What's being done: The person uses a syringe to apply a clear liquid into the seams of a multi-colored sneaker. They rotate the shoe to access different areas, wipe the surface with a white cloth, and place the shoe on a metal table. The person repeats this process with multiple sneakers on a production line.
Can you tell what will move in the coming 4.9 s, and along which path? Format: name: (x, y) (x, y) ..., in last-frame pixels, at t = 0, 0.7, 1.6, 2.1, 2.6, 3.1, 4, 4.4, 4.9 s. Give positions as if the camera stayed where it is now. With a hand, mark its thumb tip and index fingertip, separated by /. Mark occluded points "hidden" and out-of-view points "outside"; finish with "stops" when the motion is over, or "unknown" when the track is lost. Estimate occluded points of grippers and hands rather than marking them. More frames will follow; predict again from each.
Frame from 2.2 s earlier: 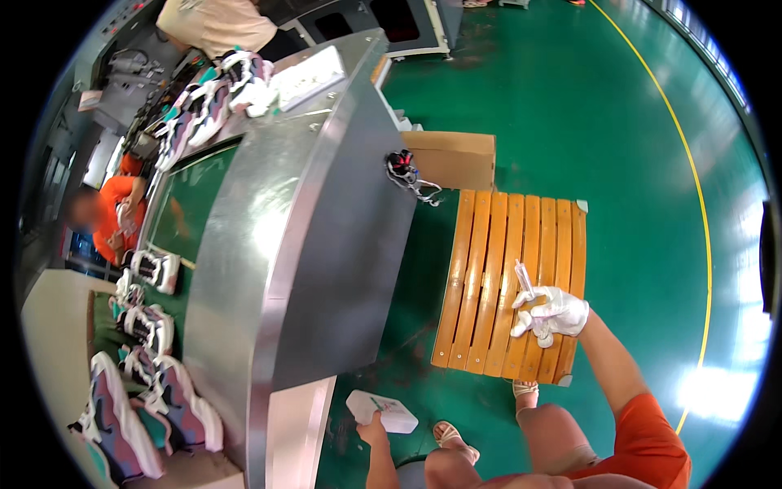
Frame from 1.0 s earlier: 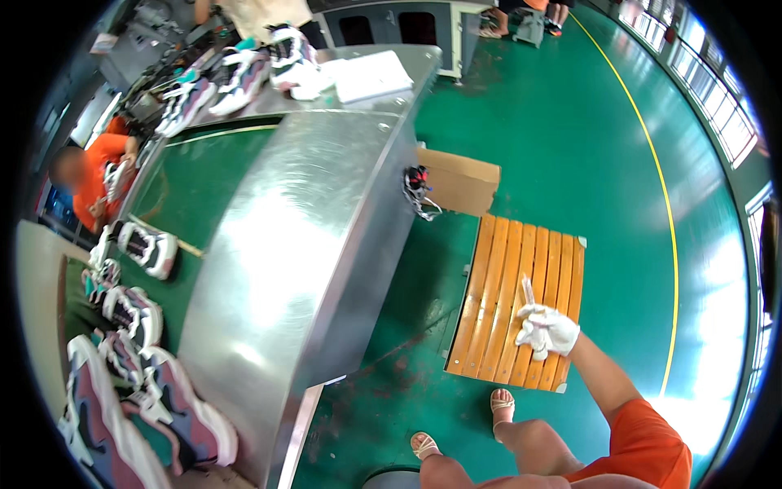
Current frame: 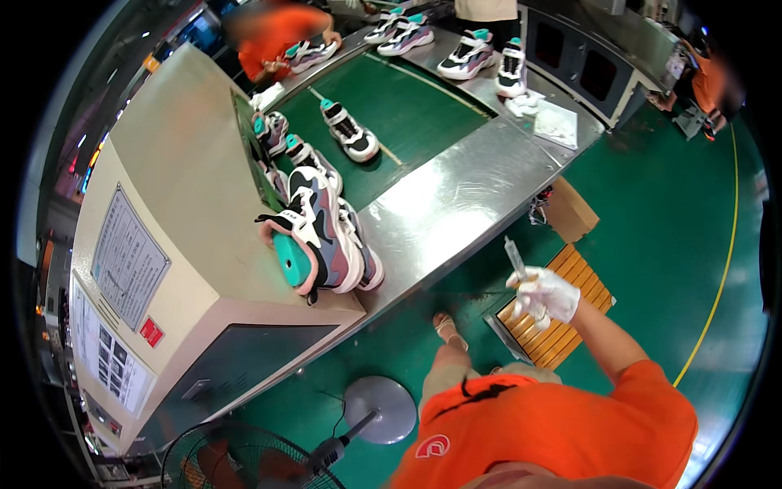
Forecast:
clear syringe with orange flange: (518, 267) (507, 148) (506, 148) (563, 120) (562, 118) (562, 115) (548, 120) (519, 118) (494, 133)
left hand: (394, 394)/(390, 395) (378, 382)/(376, 385) (509, 353)/(504, 355) (507, 156)/(499, 152) (503, 117)/(500, 110) (510, 118)/(505, 109) (523, 127)/(518, 126) (513, 144)/(512, 140) (509, 140)/(509, 140)
right hand: (522, 290)/(512, 284) (514, 142)/(497, 155) (513, 137)/(495, 153) (562, 125)/(555, 130) (527, 111)/(529, 109) (562, 119)/(563, 122) (544, 126)/(542, 130) (527, 121)/(524, 120) (513, 134)/(498, 127)

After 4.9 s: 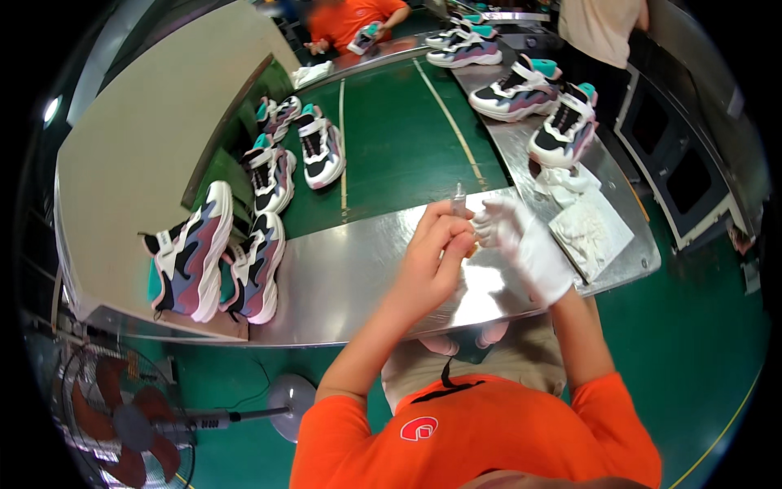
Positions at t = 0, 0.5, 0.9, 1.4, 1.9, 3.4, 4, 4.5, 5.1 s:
clear syringe with orange flange: (462, 220) (453, 238) (455, 239) (464, 235) (471, 229) hidden (458, 237) (456, 243) (457, 255)
green needle tip: hidden (410, 194) (415, 197) (429, 198) hidden hidden hidden hidden hidden
left hand: (476, 242)/(479, 241) (399, 194)/(420, 191) (408, 197)/(429, 195) (418, 197)/(444, 196) (435, 186)/(453, 188) (464, 276)/(475, 265) (431, 213)/(452, 216) (411, 199)/(437, 200) (414, 215)/(442, 222)
right hand: (490, 235)/(485, 211) (464, 280)/(462, 233) (467, 279)/(466, 234) (479, 272)/(476, 231) (480, 258)/(486, 234) (479, 250)/(481, 240) (459, 281)/(462, 239) (465, 278)/(465, 248) (468, 285)/(465, 259)

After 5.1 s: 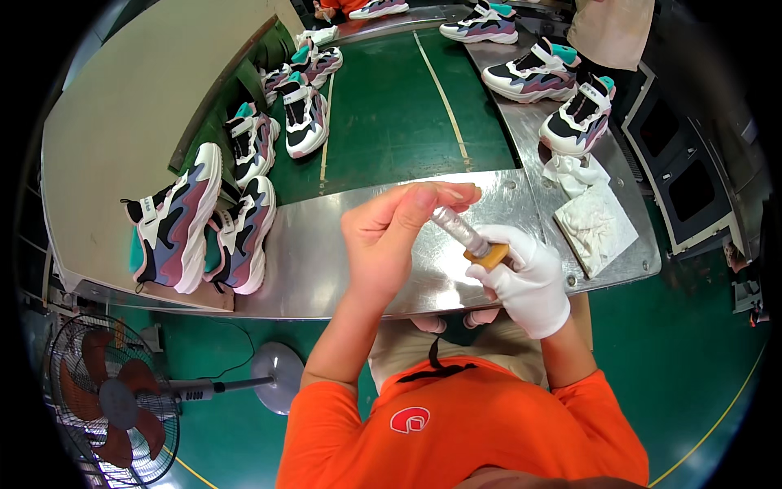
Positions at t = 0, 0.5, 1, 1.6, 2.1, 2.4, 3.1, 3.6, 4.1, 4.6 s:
clear syringe with orange flange: (467, 236) (430, 210) (443, 219) (477, 251) (464, 219) (469, 232) (471, 207) (507, 180) (538, 190) (525, 194)
green needle tip: hidden hidden hidden hidden hidden hidden hidden (462, 92) (497, 104) (512, 71)
left hand: (426, 188)/(454, 199) (379, 163)/(409, 168) (384, 170)/(418, 171) (446, 196)/(466, 207) (427, 168)/(456, 175) (435, 184)/(465, 193) (451, 177)/(466, 163) (478, 135)/(512, 125) (504, 147)/(534, 135) (507, 138)/(562, 117)
right hand: (473, 269)/(472, 240) (458, 236)/(460, 223) (453, 253)/(463, 244) (497, 278)/(479, 296) (469, 254)/(477, 236) (469, 272)/(474, 259) (470, 253)/(474, 230) (532, 326)/(532, 157) (576, 276)/(543, 221) (492, 301)/(493, 202)

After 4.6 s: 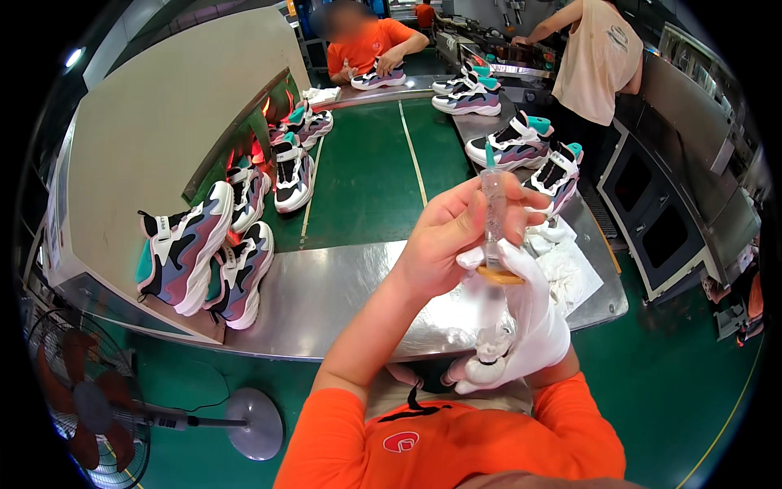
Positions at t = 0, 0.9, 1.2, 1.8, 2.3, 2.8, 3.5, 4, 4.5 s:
clear syringe with orange flange: (495, 242) (569, 178) (558, 298) (571, 311) (560, 298) (544, 310) (544, 300) (431, 261) (433, 270)
green needle tip: (489, 154) (579, 121) (564, 271) (560, 283) (562, 268) (551, 281) (469, 271) (393, 262) (394, 274)
multi-colored sneaker: (511, 144) (511, 144) (511, 144) (511, 146) (495, 173) (440, 280) (423, 290) (398, 304) (396, 308)
left hand: (482, 202)/(523, 186) (401, 273)/(411, 262) (429, 263)/(436, 256) (471, 140)/(465, 159) (442, 177)/(444, 185) (423, 351)/(434, 358) (381, 310)/(392, 292) (387, 329)/(397, 316) (399, 336)/(398, 320)
right hand: (471, 324)/(472, 250) (555, 250)/(552, 200) (534, 354)/(553, 301) (593, 377)/(575, 314) (550, 358)/(557, 305) (523, 368)/(537, 316) (564, 322)/(547, 294) (485, 230)/(434, 258) (473, 247)/(433, 264)

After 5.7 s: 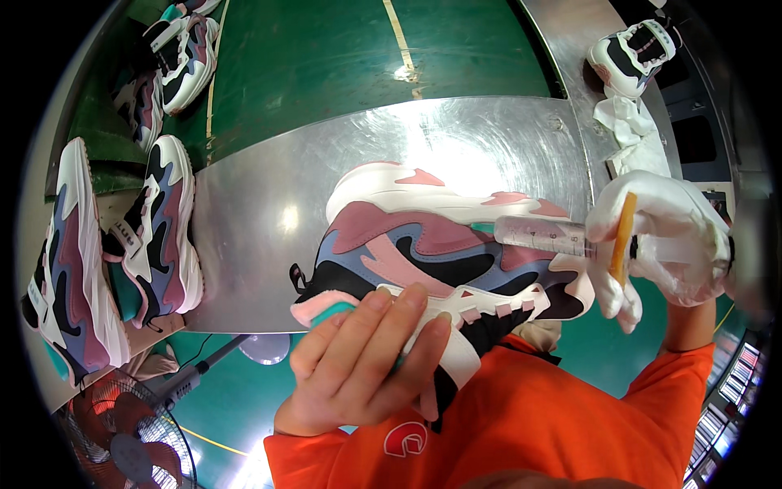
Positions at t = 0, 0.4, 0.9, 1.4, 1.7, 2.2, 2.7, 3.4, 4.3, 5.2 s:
clear syringe with orange flange: (574, 240) (593, 241) (622, 251) (640, 257) (641, 265) (639, 258) (650, 276) (646, 285) (599, 253) (666, 231)
green needle tip: (483, 227) (513, 225) (552, 231) (583, 236) (591, 243) (606, 226) (637, 240) (640, 239) (590, 194) (683, 190)
multi-colored sneaker: (437, 263) (445, 261) (456, 268) (474, 266) (474, 266) (490, 256) (489, 250) (514, 240) (504, 175) (504, 246)
left hand: (431, 360)/(435, 316) (405, 328)/(430, 316) (398, 320)/(424, 311) (408, 320)/(420, 302) (405, 326)/(413, 302) (448, 335)/(447, 327) (457, 330)/(446, 326) (457, 321)/(467, 287) (463, 211)/(441, 107) (436, 329)/(472, 289)
right hand: (698, 253)/(587, 233) (714, 272)/(591, 232) (716, 292)/(615, 244) (713, 301)/(643, 250) (704, 306)/(653, 258) (683, 316)/(654, 265) (684, 326)/(632, 267) (658, 387)/(643, 296) (601, 368)/(600, 294) (606, 325)/(668, 238)

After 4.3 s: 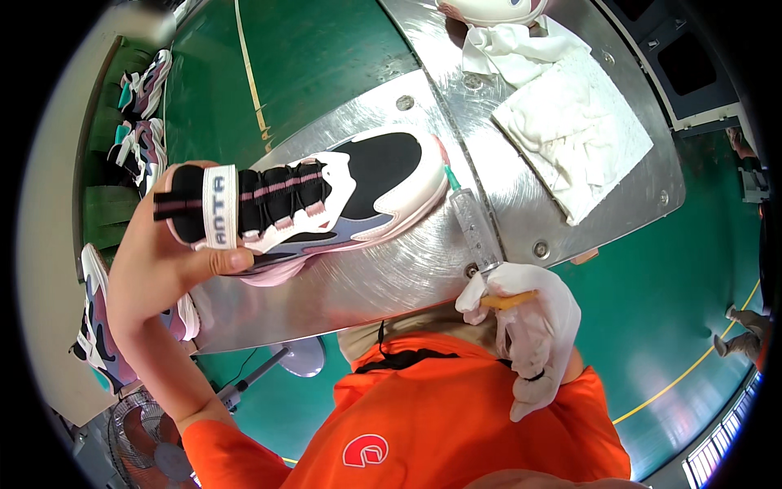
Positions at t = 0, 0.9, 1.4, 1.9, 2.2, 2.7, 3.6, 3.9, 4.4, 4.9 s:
clear syringe with orange flange: (485, 251) (589, 195) (598, 183) (550, 158) (608, 188) (581, 271) (614, 253) (569, 132) (607, 189) (600, 187)
green needle tip: (451, 178) (605, 117) (619, 110) (572, 81) (624, 105) (527, 221) (552, 100) (556, 58) (621, 130) (604, 133)
multi-colored sneaker: (312, 205) (345, 268) (346, 269) (352, 267) (351, 268) (361, 262) (365, 265) (365, 270) (370, 220) (317, 258)
left hand: (247, 262)/(227, 184) (297, 346)/(263, 320) (306, 342)/(265, 317) (317, 341)/(261, 313) (319, 343)/(261, 314) (323, 340)/(265, 308) (326, 349)/(272, 317) (313, 346)/(283, 321) (285, 367)/(257, 211) (471, 251)/(464, 179)
right hand: (501, 399)/(485, 307) (497, 348)/(593, 207) (500, 319)/(590, 182) (474, 319)/(550, 176) (537, 342)/(596, 199) (650, 363)/(591, 266) (659, 340)/(607, 228) (525, 304)/(548, 137) (531, 327)/(607, 193) (544, 300)/(594, 171)

